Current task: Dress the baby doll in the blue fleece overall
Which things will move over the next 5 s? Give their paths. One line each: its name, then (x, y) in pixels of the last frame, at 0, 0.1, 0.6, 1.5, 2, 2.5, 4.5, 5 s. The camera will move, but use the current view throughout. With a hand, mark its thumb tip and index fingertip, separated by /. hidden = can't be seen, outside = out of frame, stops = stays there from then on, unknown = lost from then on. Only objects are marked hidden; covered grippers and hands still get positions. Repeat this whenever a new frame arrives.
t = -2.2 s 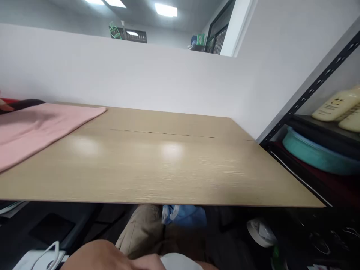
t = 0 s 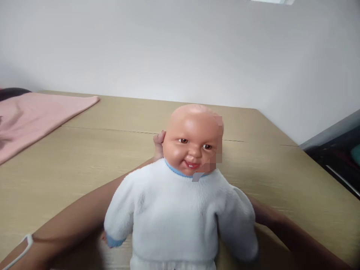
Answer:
baby doll in white top: (175, 244) (175, 233) (177, 192) (179, 159) stops
right hand: (224, 195)/(216, 192) (219, 188)/(208, 186) (223, 172)/(215, 159) (213, 178)/(217, 156) (213, 176)/(215, 156) (213, 176)/(213, 156) unknown

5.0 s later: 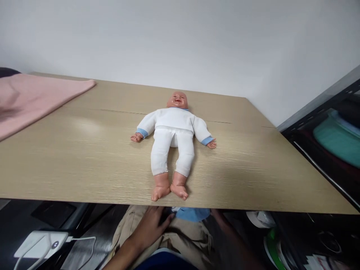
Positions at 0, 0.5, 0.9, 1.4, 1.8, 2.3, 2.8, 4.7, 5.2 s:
blue fleece overall: (191, 214) (184, 227) outside outside outside (168, 216) (168, 194) (171, 194) (167, 192)
left hand: (173, 214)/(173, 199) (171, 249)/(163, 250) (151, 258)/(155, 220) (161, 263)/(169, 260) (161, 246)/(172, 214) (157, 185)/(163, 185) (158, 167)/(159, 167) (164, 181)/(181, 174) (153, 190)/(174, 183)

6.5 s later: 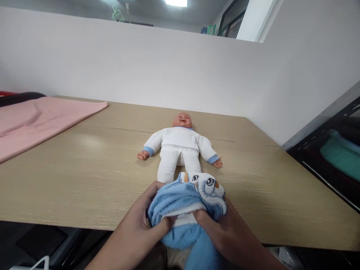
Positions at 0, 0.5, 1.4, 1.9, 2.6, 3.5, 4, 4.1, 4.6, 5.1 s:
blue fleece overall: (187, 214) (182, 215) (181, 205) (180, 208) (189, 187) (194, 183) (198, 182) (199, 181) (199, 176) (206, 176)
left hand: (177, 211)/(176, 194) (167, 201)/(162, 194) (166, 205)/(168, 186) (167, 206)/(168, 184) (166, 184)/(169, 177) (174, 146)/(173, 145) (196, 167)/(190, 166) (196, 169)/(192, 166) (203, 160)/(207, 156) (195, 177)/(201, 175)
right hand: (192, 209)/(177, 188) (179, 205)/(171, 197) (185, 205)/(182, 204) (189, 208)/(179, 182) (189, 186)/(188, 182) (205, 173)/(195, 166) (207, 175)/(208, 165) (208, 172)/(210, 166) (208, 177)/(196, 162) (214, 160)/(205, 157)

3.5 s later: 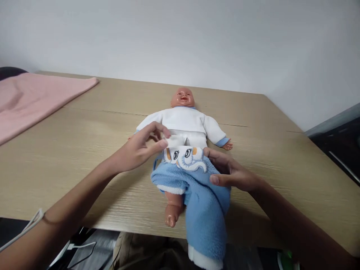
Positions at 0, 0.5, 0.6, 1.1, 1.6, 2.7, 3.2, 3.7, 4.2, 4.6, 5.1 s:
blue fleece overall: (194, 189) (200, 189) (201, 187) (202, 178) (211, 179) (214, 181) (208, 172) (205, 165) (210, 168) (219, 188) (216, 196)
left hand: (170, 139)/(170, 137) (198, 170)/(191, 165) (198, 173)/(193, 165) (208, 160)/(214, 152) (196, 182)/(204, 178) (201, 174)/(197, 172) (197, 168)/(198, 172) (198, 170)/(202, 166) (216, 174)/(220, 167) (211, 187)/(211, 174) (207, 186)/(206, 177)
right hand: (210, 180)/(197, 165) (212, 182)/(214, 165) (214, 178)/(217, 165) (213, 182)/(199, 156) (223, 158)/(210, 152) (244, 192)/(234, 187) (250, 182)/(221, 188) (220, 173)/(205, 158) (226, 162)/(224, 157) (227, 190)/(223, 179) (222, 206)/(224, 202)

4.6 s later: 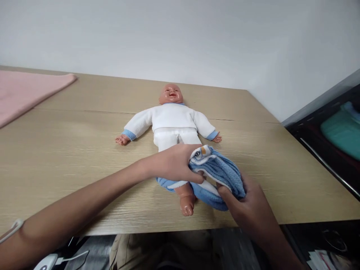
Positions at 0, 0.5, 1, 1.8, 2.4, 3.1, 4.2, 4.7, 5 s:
blue fleece overall: (211, 178) (208, 187) (208, 198) (202, 186) (198, 172) (188, 172) (180, 158) (177, 150) (176, 142)
left hand: (203, 178)/(203, 166) (199, 178)/(198, 170) (194, 187)/(198, 171) (199, 188)/(201, 163) (195, 176)/(194, 168) (182, 174)/(171, 159) (160, 146)/(158, 145) (161, 130)/(158, 134) (161, 118)/(157, 127)
right hand: (218, 180)/(214, 170) (214, 195)/(216, 191) (210, 207)/(212, 190) (207, 191)/(213, 178) (209, 174)/(211, 168) (211, 162)/(209, 160) (194, 136)/(193, 134) (190, 129)/(193, 131) (189, 117)/(190, 120)

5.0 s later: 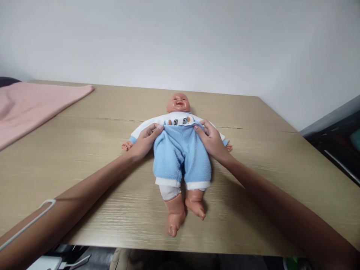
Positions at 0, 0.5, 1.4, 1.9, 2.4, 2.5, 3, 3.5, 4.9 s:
blue fleece overall: (181, 151) (182, 160) (177, 156) (175, 152) (177, 155) (178, 155) (177, 157) (177, 161) (178, 153)
left hand: (166, 127)/(162, 135) (160, 140)/(160, 143) (156, 128)/(155, 132) (151, 130)/(149, 127) (157, 206)/(147, 179) (158, 212)/(148, 180) (159, 211)/(151, 198) (147, 147)/(143, 141) (158, 126)/(162, 131)
right hand: (194, 126)/(196, 129) (202, 135)/(204, 140) (200, 140)/(202, 131) (159, 204)/(152, 183) (163, 203)/(164, 179) (163, 206)/(164, 180) (162, 202)/(168, 191) (205, 133)/(207, 127) (202, 130)/(195, 131)

